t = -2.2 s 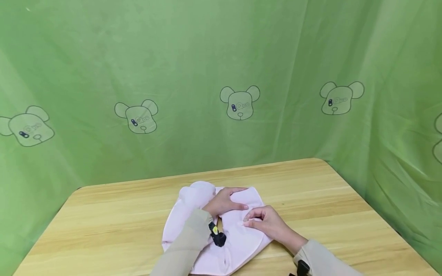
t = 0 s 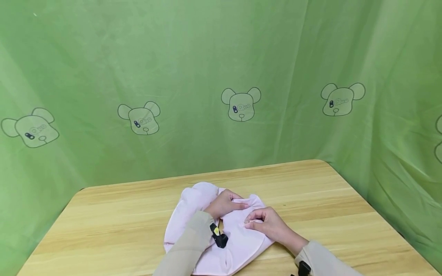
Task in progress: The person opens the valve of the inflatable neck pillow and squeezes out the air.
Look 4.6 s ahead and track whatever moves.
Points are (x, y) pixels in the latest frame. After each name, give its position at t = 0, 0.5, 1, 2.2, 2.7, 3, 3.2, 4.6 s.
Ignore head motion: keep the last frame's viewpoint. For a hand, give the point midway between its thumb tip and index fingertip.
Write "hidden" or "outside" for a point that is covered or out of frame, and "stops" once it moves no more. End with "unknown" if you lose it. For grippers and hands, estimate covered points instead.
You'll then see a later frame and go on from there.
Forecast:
left hand: (258, 206) (257, 207) (257, 207) (257, 211) (257, 215) (258, 217) (259, 219) unknown

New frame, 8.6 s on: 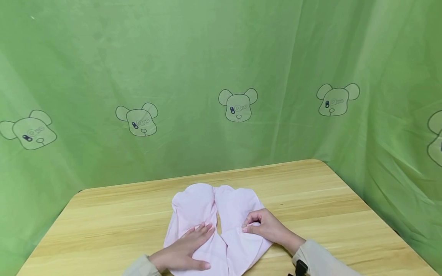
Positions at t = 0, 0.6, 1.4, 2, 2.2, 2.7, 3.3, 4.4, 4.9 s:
left hand: (223, 243) (224, 246) (223, 242) (233, 216) (240, 210) (251, 210) (252, 214) unknown

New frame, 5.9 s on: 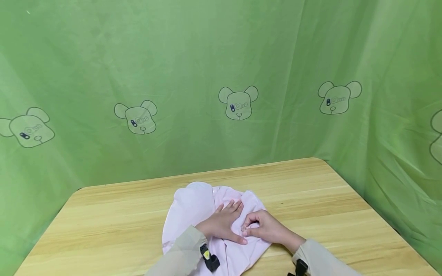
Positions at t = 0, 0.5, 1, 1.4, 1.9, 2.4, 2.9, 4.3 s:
right hand: (255, 230) (254, 229) (256, 217) (270, 194) (268, 188) (263, 189) (263, 190) (277, 185)

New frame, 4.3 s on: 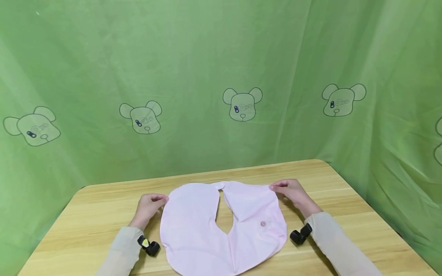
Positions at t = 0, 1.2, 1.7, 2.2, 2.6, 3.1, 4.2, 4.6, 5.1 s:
left hand: (179, 198) (178, 193) (182, 192) (182, 192) (181, 193) (180, 191) (168, 202) (168, 220) (172, 239)
right hand: (280, 186) (275, 186) (273, 189) (273, 191) (275, 183) (275, 180) (286, 194) (290, 210) (292, 221)

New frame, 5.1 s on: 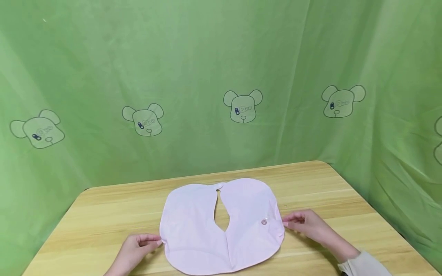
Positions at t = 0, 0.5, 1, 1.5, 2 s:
left hand: (173, 240) (178, 245) (178, 247) (180, 244) (179, 244)

